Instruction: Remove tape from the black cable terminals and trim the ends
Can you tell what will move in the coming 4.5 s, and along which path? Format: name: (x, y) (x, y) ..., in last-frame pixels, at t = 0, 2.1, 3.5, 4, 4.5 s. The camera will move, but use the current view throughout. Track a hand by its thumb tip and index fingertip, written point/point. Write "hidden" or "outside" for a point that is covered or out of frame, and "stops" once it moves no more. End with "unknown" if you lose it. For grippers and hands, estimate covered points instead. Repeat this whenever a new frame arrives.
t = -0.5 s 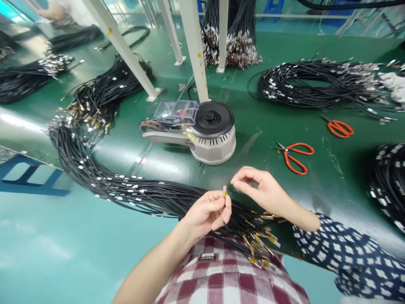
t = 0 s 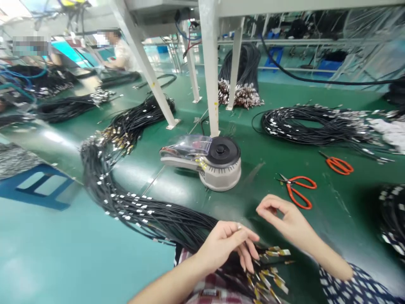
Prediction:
bundle of black cables with white labels: (142, 213) (116, 205) (127, 229) (128, 226) (86, 265)
left hand: (248, 229)/(257, 241) (156, 198)/(156, 200) (194, 272)/(199, 252) (186, 257)/(187, 246) (139, 296)/(149, 283)
right hand: (260, 207)/(260, 212) (263, 192)/(259, 183) (252, 207)/(250, 202) (253, 209)/(251, 202) (253, 211)/(249, 206)

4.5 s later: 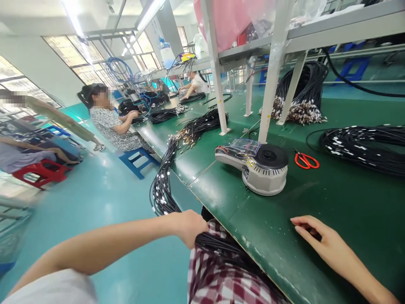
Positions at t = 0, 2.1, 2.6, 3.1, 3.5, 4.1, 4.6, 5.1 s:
bundle of black cables with white labels: (168, 205) (136, 239) (195, 207) (209, 198) (208, 188) (210, 186) (202, 185) (201, 187)
left hand: (188, 245)/(195, 240) (103, 132)/(106, 152) (174, 140)/(169, 145) (203, 128)/(200, 125) (247, 231)/(247, 212) (227, 217)/(233, 212) (197, 201)/(208, 202) (259, 201)/(261, 204)

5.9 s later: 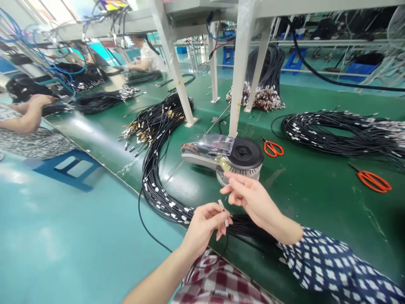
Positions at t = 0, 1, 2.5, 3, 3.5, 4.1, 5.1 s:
single black cable with yellow-taped terminal: (158, 241) (171, 234) (175, 230) (176, 231) (176, 232) (176, 231) (177, 226)
left hand: (229, 211)/(225, 216) (252, 235)/(243, 235) (252, 246)/(250, 221) (252, 247)/(250, 223) (255, 246)/(241, 244) (250, 243)/(240, 242) (254, 246)/(243, 243)
right hand: (230, 177)/(224, 175) (245, 222)/(258, 253) (248, 236)/(251, 244) (248, 236)/(253, 246) (249, 237)/(253, 244) (249, 232)/(246, 234) (251, 233)/(254, 243)

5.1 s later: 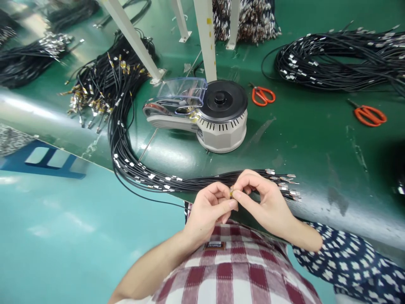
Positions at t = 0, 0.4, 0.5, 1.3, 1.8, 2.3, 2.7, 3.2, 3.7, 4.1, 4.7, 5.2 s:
orange-handled scissors: (262, 95) (262, 95) (262, 95) (262, 95) (262, 95) (262, 95) (262, 95) (264, 95) (293, 140) (327, 216) (324, 225) (322, 231)
single black cable with yellow-taped terminal: (149, 198) (148, 197) (148, 196) (151, 201) (154, 207) (148, 201) stops
single black cable with metal terminal: hidden hidden hidden hidden hidden hidden (247, 172) (259, 186) (260, 188) (259, 202) (257, 209) (257, 210)
left hand: (238, 201)/(228, 199) (236, 200)/(231, 206) (234, 199)/(232, 206) (246, 198)/(241, 204) (272, 230)/(272, 225) (240, 173)/(244, 171) (241, 173)/(245, 174) (275, 189)/(279, 185) (277, 191)/(281, 190) (275, 203)/(278, 204) (273, 207)/(274, 210) (272, 209)/(276, 213)
right hand: (235, 190)/(239, 199) (230, 194)/(232, 195) (229, 194)/(234, 196) (248, 191)/(245, 191) (280, 194)/(272, 192) (276, 173)/(274, 173) (282, 166)/(280, 166) (267, 98)/(268, 95) (287, 139)/(285, 144) (308, 234)/(330, 221) (305, 221)/(344, 230) (300, 233)/(329, 240)

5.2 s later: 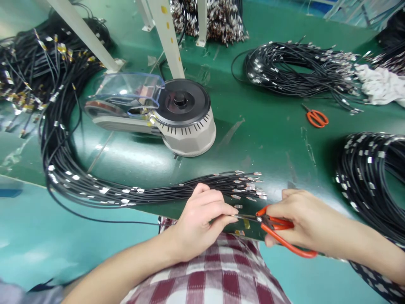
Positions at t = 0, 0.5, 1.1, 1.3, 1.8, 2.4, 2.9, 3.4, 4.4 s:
orange-handled scissors: (278, 227) (281, 227) (279, 226) (280, 227) (277, 231) (279, 230) (279, 235) stops
left hand: (235, 213)/(238, 217) (235, 214)/(236, 220) (236, 215)/(235, 222) (235, 215)/(234, 222) (235, 219)/(234, 225) (235, 218)/(233, 227) (234, 218)/(232, 228) (234, 219)/(232, 227) (232, 221)/(230, 231)
right hand: (261, 231)/(285, 234) (261, 228)/(288, 229) (262, 233)/(285, 232) (264, 224)/(287, 229) (264, 236)/(281, 240) (263, 241)/(286, 235) (265, 239)/(281, 245) unknown

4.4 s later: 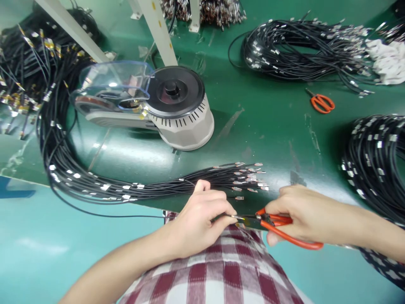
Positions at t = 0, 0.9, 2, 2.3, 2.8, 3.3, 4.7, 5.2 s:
orange-handled scissors: (282, 226) (298, 191) (278, 172) (274, 181) (277, 186) (277, 195) (278, 207) (281, 210)
single black cable with metal terminal: (223, 215) (221, 200) (195, 170) (201, 173) (208, 178) (215, 188) (217, 198) (218, 196)
left hand: (233, 213)/(231, 222) (236, 204)/(238, 207) (205, 171)/(210, 164) (216, 175)/(218, 168) (218, 178)/(228, 176) (224, 189)/(232, 193) (227, 197)/(231, 204) (225, 196)/(232, 204)
right hand: (267, 230)/(286, 240) (277, 198)/(290, 210) (264, 168)/(267, 182) (253, 187)/(267, 189) (256, 194)/(271, 189) (261, 199)/(286, 198) (260, 222)/(290, 213) (259, 215)/(290, 213)

